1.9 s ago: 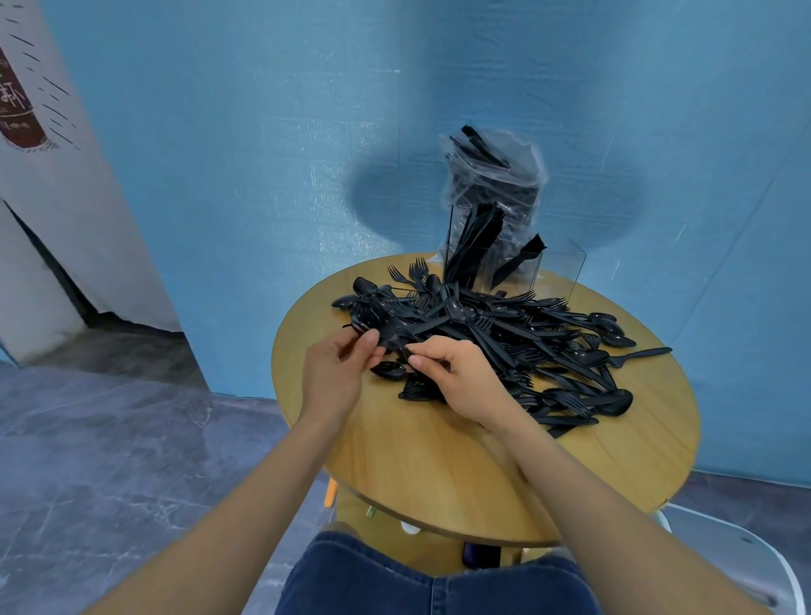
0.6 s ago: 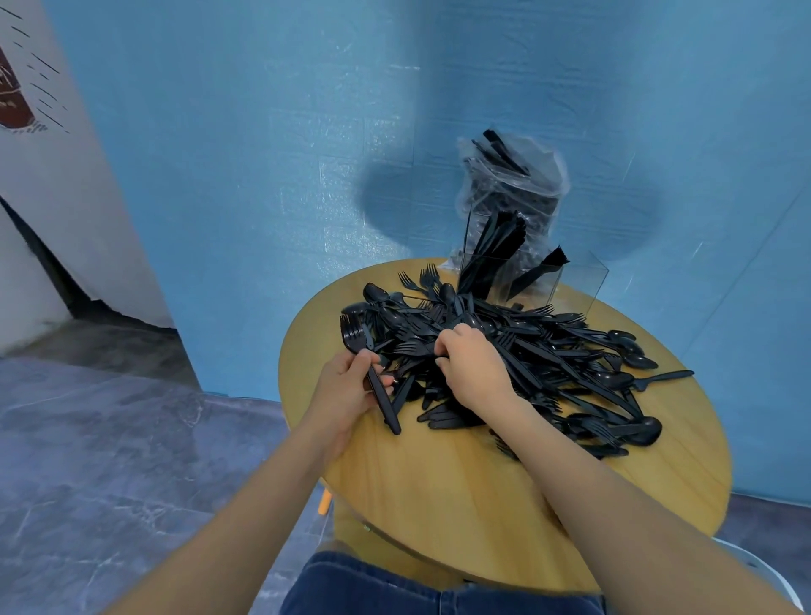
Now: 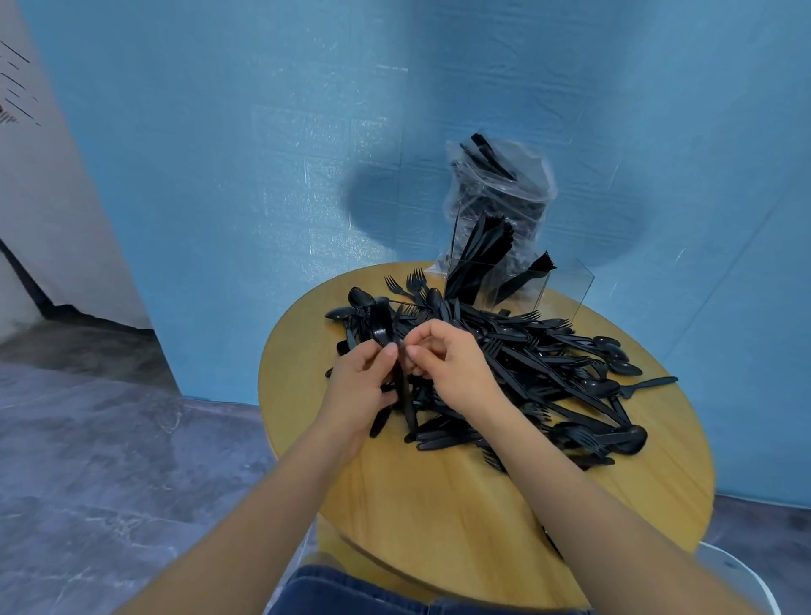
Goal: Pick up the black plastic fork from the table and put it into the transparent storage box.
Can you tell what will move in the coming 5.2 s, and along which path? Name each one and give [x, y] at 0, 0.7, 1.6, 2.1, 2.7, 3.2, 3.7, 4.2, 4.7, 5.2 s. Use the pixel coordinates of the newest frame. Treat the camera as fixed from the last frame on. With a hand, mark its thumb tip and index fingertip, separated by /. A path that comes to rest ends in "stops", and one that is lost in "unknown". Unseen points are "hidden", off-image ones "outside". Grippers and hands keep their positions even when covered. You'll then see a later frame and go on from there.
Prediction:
bunch of black plastic forks: [395, 359] [417, 348] [486, 394] [488, 390] [536, 365] [526, 396] [514, 400] [502, 393] [494, 368] [482, 361]
left hand: [393, 347]/[408, 357] [415, 347]/[424, 370] [478, 395]/[490, 425] [478, 392]/[489, 419] [522, 365]/[537, 384] [522, 399]/[549, 409] [507, 405]/[517, 427] [495, 400]/[510, 414] [488, 375]/[500, 394] [476, 371]/[486, 390]
right hand: [409, 348]/[404, 349] [430, 342]/[425, 359] [566, 456]/[567, 419] [557, 429]/[554, 410] [586, 352]/[596, 361] [601, 404]/[607, 383] [574, 436]/[582, 414] [542, 437]/[545, 434] [555, 405]/[566, 407] [578, 382]/[569, 374]

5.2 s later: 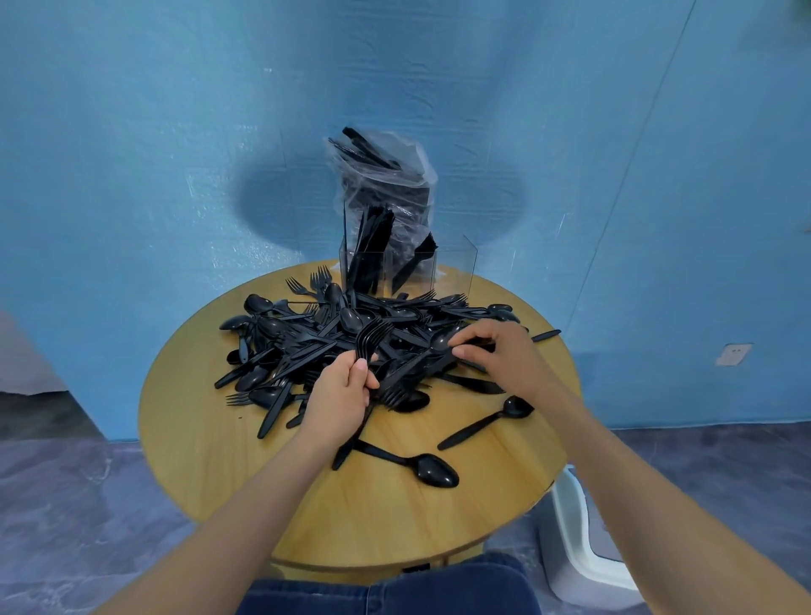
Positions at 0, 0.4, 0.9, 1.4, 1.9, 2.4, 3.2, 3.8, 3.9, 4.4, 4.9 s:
bunch of black plastic forks: [365, 345] [366, 333] [351, 306] [355, 296] [345, 296] [347, 294] [411, 255] [427, 227] [416, 243] stops
left hand: [358, 355]/[374, 372] [359, 342]/[374, 362] [346, 314]/[368, 315] [348, 299]/[367, 298] [339, 297]/[356, 289] [339, 288]/[352, 277] [410, 262]/[421, 271] [388, 271]/[397, 241] [386, 272]/[398, 242] [405, 280]/[409, 256] [476, 322]/[484, 312]
right hand: [453, 348]/[445, 342] [456, 312]/[454, 317] [472, 273]/[467, 281] [386, 325]/[380, 323] [383, 320]/[376, 319] [383, 322]/[375, 322] [420, 248]/[412, 242] [454, 204]/[452, 193] [436, 211]/[431, 210] [463, 243]/[458, 247] [534, 342]/[517, 327]

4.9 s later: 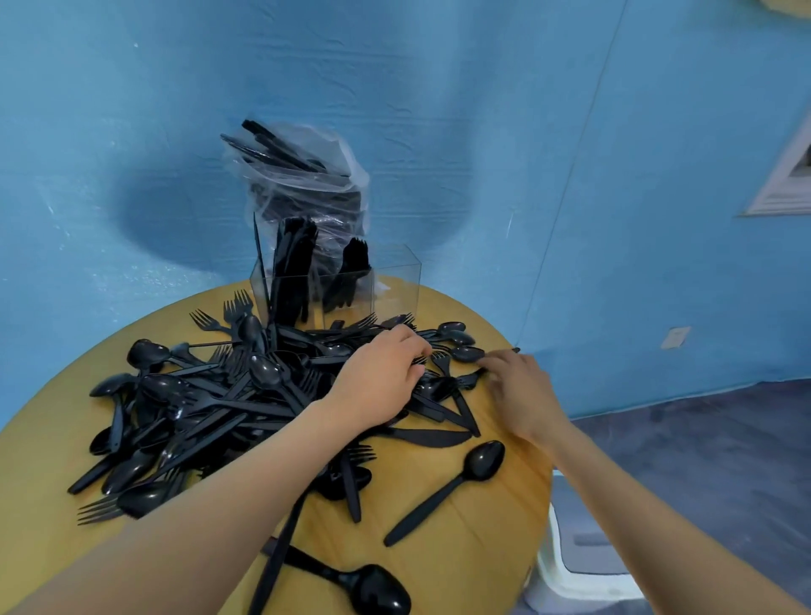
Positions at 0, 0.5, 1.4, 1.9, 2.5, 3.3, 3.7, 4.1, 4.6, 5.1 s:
bunch of black plastic forks: hidden [481, 375] [478, 374] [464, 358] [437, 347] [355, 277] [308, 308] [301, 330] [323, 349] [297, 326]
left hand: [424, 358]/[433, 342] [421, 373]/[424, 340] [420, 373]/[420, 338] [419, 358]/[418, 336] [406, 302]/[391, 293] [335, 236]/[320, 250] [308, 261]/[306, 266] [311, 266]/[304, 275] [323, 318]/[351, 327] [293, 309]/[306, 303]
right hand: [493, 370]/[472, 351] [486, 374]/[488, 380] [471, 383]/[476, 385] [451, 367]/[453, 369] [426, 357]/[421, 360] [370, 282]/[368, 296] [308, 311]/[323, 324] [301, 319]/[309, 335] [322, 335]/[318, 341] [312, 330]/[320, 347]

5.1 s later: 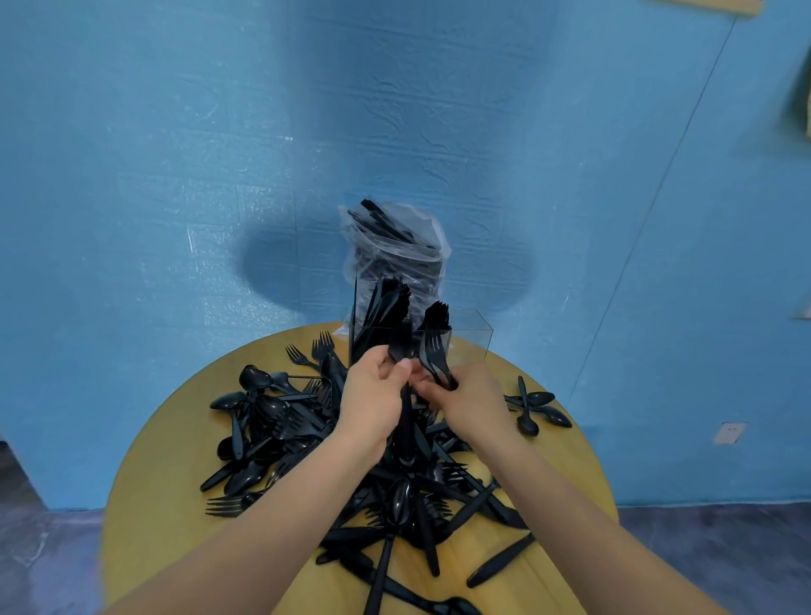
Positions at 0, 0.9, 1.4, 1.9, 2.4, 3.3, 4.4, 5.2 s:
bunch of black plastic forks: [413, 374] [422, 377] [424, 348] [442, 315] [462, 312] [433, 319] stops
left hand: [403, 359]/[415, 356] [417, 363]/[431, 359] [420, 338]/[433, 344] [436, 315]/[457, 325] [412, 338]/[425, 314] [423, 348]/[433, 321] [467, 386]/[464, 370] [457, 390]/[445, 394]
right hand: [415, 379]/[418, 394] [429, 365]/[431, 378] [425, 356]/[416, 378] [437, 300]/[433, 298] [490, 284]/[487, 290] [469, 321]/[469, 307] [508, 387]/[508, 376] [463, 378]/[473, 394]

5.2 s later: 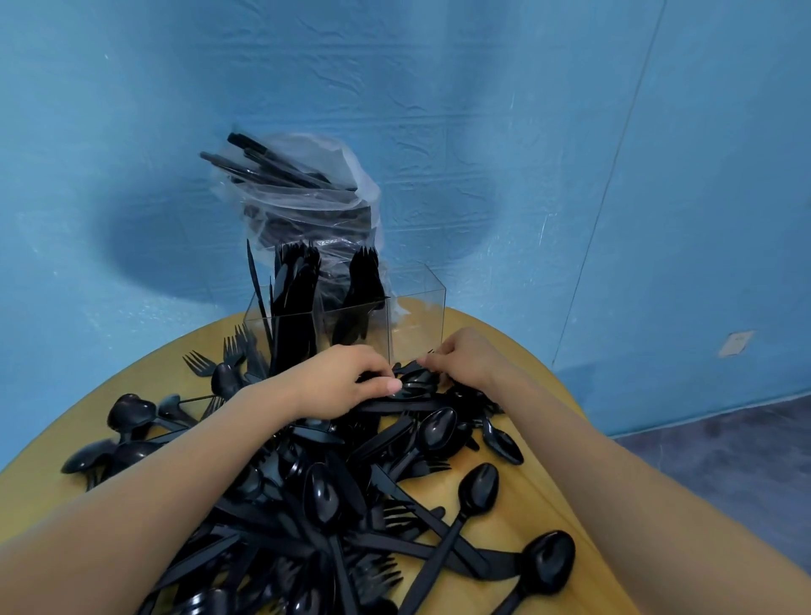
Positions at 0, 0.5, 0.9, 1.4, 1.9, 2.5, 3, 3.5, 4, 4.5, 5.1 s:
bunch of black plastic forks: [395, 374] [385, 347] [394, 341] [385, 294] [340, 344] [356, 357] [387, 404] [277, 484] [292, 476] [351, 511] [242, 552]
left hand: [402, 382]/[393, 385] [373, 342]/[379, 333] [397, 349]/[393, 359] [383, 307]/[372, 324] [338, 357]/[335, 370] [354, 367]/[374, 378] [379, 378]/[424, 395] [265, 494]/[309, 504] [276, 489]/[318, 493] [340, 513]/[385, 529] [226, 583]/[263, 598]
right hand: [416, 356]/[434, 372] [422, 336]/[417, 338] [426, 321]/[420, 319] [455, 376]/[448, 365] [408, 421]/[398, 411] [402, 315]/[392, 314] [395, 321]/[403, 316] [395, 490]/[404, 458] [437, 416]/[429, 422] [367, 438]/[373, 432] [402, 569]/[394, 515]

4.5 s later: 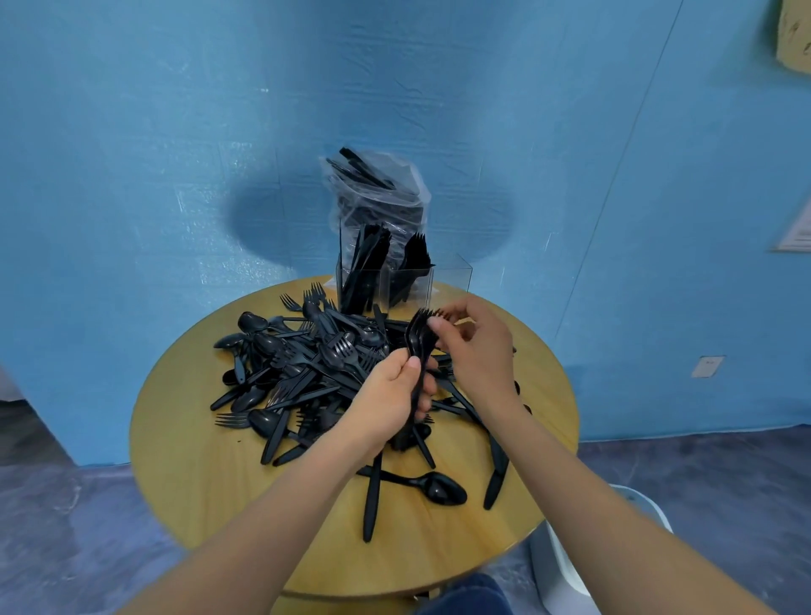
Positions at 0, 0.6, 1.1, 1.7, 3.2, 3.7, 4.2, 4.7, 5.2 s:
bunch of black plastic forks: [419, 353] [356, 373] [368, 372] [373, 366] [416, 294] [425, 254] [426, 234] [406, 262] [406, 266]
left hand: [414, 353]/[436, 366] [349, 382]/[362, 401] [362, 383]/[371, 398] [367, 374]/[373, 396] [411, 294]/[434, 307] [403, 255]/[417, 263] [388, 289]/[396, 257] [387, 290]/[398, 257] [388, 329]/[391, 311]
right hand: [432, 316]/[437, 311] [435, 409]/[431, 386] [423, 432]/[404, 411] [436, 401]/[423, 399] [426, 274]/[435, 250] [446, 235]/[439, 229] [455, 218]/[450, 212] [414, 239]/[410, 233] [424, 300]/[421, 293]

